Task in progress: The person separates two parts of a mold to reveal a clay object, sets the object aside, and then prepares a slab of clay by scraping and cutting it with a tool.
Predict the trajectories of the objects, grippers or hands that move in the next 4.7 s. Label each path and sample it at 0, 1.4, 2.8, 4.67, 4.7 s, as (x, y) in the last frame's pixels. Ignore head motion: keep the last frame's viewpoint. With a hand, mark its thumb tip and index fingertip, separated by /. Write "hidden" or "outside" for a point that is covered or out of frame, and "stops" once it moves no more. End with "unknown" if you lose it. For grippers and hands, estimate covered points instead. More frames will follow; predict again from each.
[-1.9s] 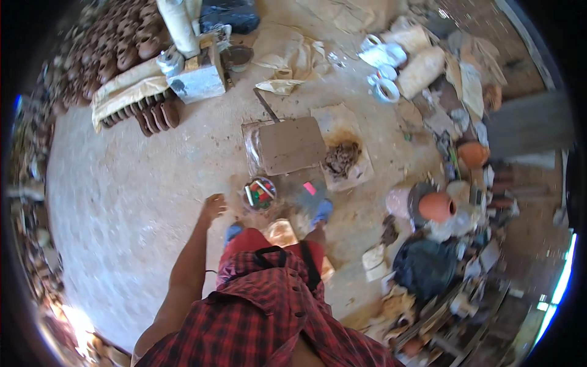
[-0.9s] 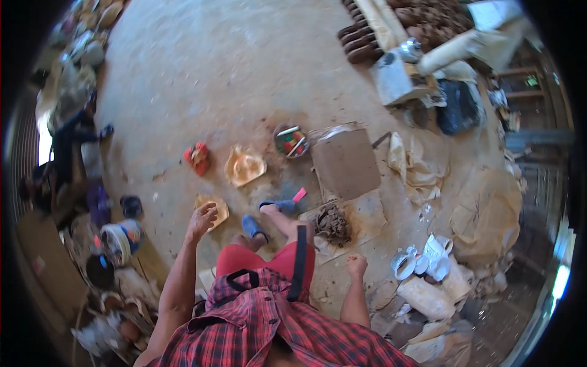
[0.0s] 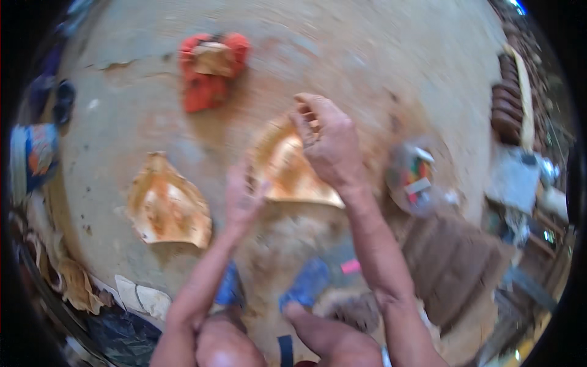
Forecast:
red cloth powder pouch: (211, 69) (275, 221) (326, 168) (174, 246) (172, 242)
orange-stained plaster mold half: (288, 165) (304, 158) (290, 171) (195, 257) (195, 257)
orange-stained plaster mold half: (168, 206) (168, 206) (168, 206) (178, 176) (174, 179)
left hand: (268, 182)/(249, 156) (250, 156)/(256, 141) (267, 168)/(257, 142) (135, 195)/(137, 183) (136, 194)/(138, 181)
right hand: (291, 120)/(300, 101) (290, 224)/(293, 213) (347, 164)/(355, 152) (189, 246)/(175, 236) (183, 243)/(170, 233)

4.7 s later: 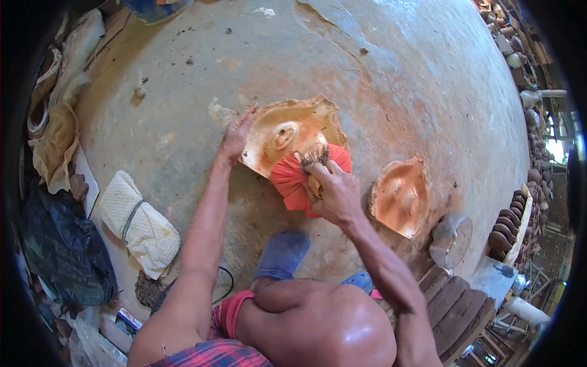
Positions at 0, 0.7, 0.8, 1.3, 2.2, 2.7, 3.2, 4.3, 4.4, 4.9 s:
red cloth powder pouch: (307, 178) (261, 147) (269, 139) (313, 113) (276, 155) (374, 89) stops
orange-stained plaster mold half: (401, 196) (401, 196) (401, 196) (401, 196) (401, 196) (401, 196) (414, 182) (403, 200) stops
orange-stained plaster mold half: (290, 134) (311, 134) (315, 143) (285, 157) (301, 141) (282, 154) (260, 149) (308, 151) stops
pink plastic scraper: (376, 295) (376, 295) (376, 295) (376, 295) (376, 295) (376, 295) (376, 295) (453, 247) (445, 237) (490, 265)
left hand: (246, 114)/(252, 106) (232, 117)/(259, 119) (238, 119)/(255, 117) (249, 123)/(255, 112) (244, 126)/(250, 115) (234, 128)/(240, 119) (210, 128)/(213, 118) (238, 231)/(233, 196) (251, 246)/(247, 210) (364, 313)/(363, 281)
right hand: (315, 186)/(315, 169) (272, 135)/(280, 124) (283, 126)/(291, 116) (325, 98)/(334, 93) (288, 159)/(297, 146) (377, 83)/(389, 77) (412, 165)/(415, 164) (450, 246)/(450, 245) (442, 239)/(442, 237) (485, 268)/(484, 269)

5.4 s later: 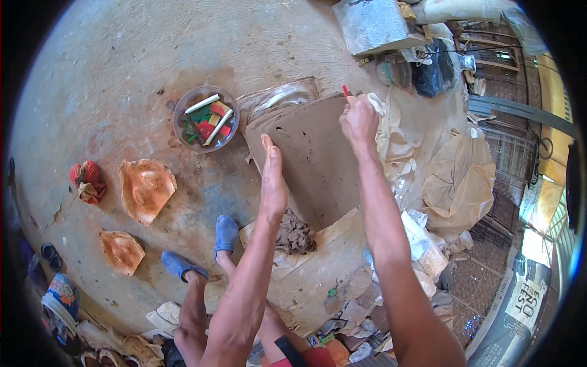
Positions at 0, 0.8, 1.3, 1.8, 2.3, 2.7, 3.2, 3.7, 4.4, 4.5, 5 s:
pink plastic scraper: (346, 93) (299, 185) (289, 115) (330, 215) (340, 205) (324, 102) (356, 188) (353, 171) (326, 206) (305, 219) (264, 140)
left hand: (275, 155)/(263, 140) (231, 237)/(226, 221) (282, 241)/(283, 234) (287, 229)/(312, 219) (294, 225)/(324, 216) (308, 223)/(331, 219) (312, 222)/(329, 214) (333, 212)/(344, 195) (289, 241)/(318, 219) (282, 250)/(309, 222) (288, 244)/(315, 216)
right hand: (346, 108)/(345, 105) (318, 189)/(304, 181) (313, 128)/(301, 123) (343, 213)/(336, 206) (347, 212)/(341, 203) (347, 116)/(335, 107) (366, 187)/(361, 182) (362, 172)/(355, 168) (329, 221)/(327, 212) (310, 234)/(309, 225) (287, 146)/(280, 144)

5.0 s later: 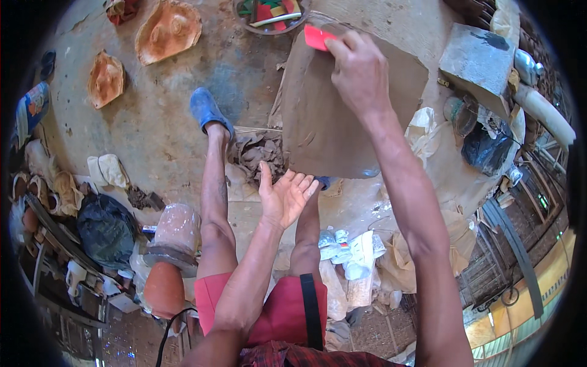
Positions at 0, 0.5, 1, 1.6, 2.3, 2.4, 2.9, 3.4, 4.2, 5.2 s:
pink plastic scraper: (318, 38) (296, 152) (335, 159) (236, 138) hidden hidden hidden hidden hidden (213, 75)
long dark bow wire cutter: hidden hidden hidden hidden (428, 114) (437, 130) (483, 173) (509, 152) (462, 55) (381, 6)
left hand: (256, 163)/(303, 160) (248, 171)/(302, 164) (258, 165)/(305, 162) (214, 166)/(228, 160) (392, 121)/(392, 85) (433, 106)/(426, 83) (470, 108)/(468, 111) (442, 203)/(440, 205) (294, 45)/(327, 5) (220, 38)/(231, 17)
right hand: (335, 62)/(330, 54) (316, 161)/(313, 149) (342, 171)/(337, 155) (251, 146)/(262, 127) (399, 116)/(402, 122) (394, 134)/(390, 131) (398, 225)/(410, 210) (455, 207)/(447, 195) (444, 132)/(459, 116) (432, 100)/(421, 80)

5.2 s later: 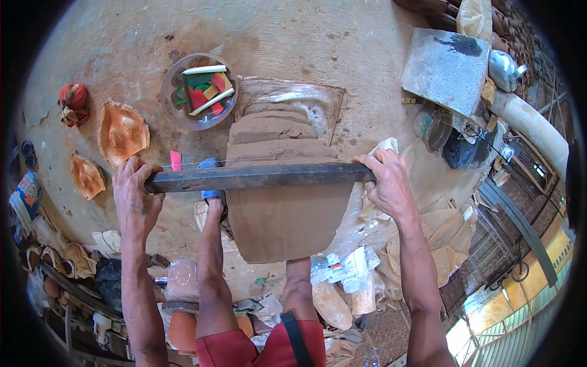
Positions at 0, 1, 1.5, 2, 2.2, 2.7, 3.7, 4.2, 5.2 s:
long dark bow wire cutter: (260, 176) (257, 185) (263, 194) (269, 218) (274, 229) (287, 260) (297, 272) (388, 186) (362, 152)
left hand: (157, 192)/(156, 171) (165, 191)/(168, 172) (173, 206)/(174, 190) (184, 226)/(184, 212) (193, 236)/(193, 223) (222, 262)/(223, 256) (239, 279)/(241, 268) (257, 287)/(246, 281) (262, 272)/(257, 253)
right hand: (374, 180)/(360, 161) (372, 193)/(363, 173) (375, 186)/(371, 172) (371, 205)/(366, 194) (369, 216)/(366, 206) (356, 251)/(353, 243) (349, 266)/(348, 259) (350, 242)/(354, 230) (302, 246)/(293, 242)

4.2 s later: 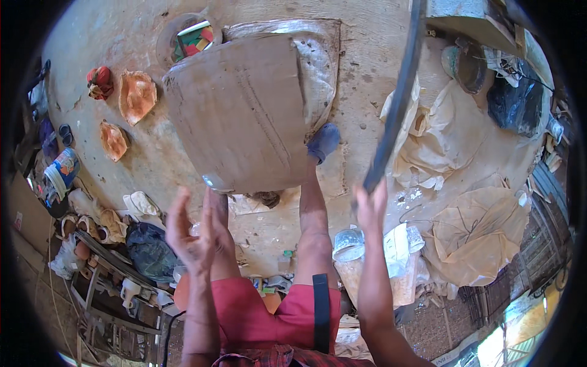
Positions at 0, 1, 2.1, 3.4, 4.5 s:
long dark bow wire cutter: (399, 101) (358, 65) (358, 65) hidden hidden
thin brown clay slab: (240, 115) (248, 114) (78, 216) (135, 95) (150, 93)
left hand: (209, 212)/(189, 195) (225, 199)/(211, 168) (77, 299)/(66, 259) (125, 107)/(127, 101) (123, 95)/(128, 93)
right hand: (358, 185)/(367, 171) (289, 180)/(284, 179) (221, 158)/(207, 125) (144, 79)/(150, 71) (153, 57)/(169, 48)

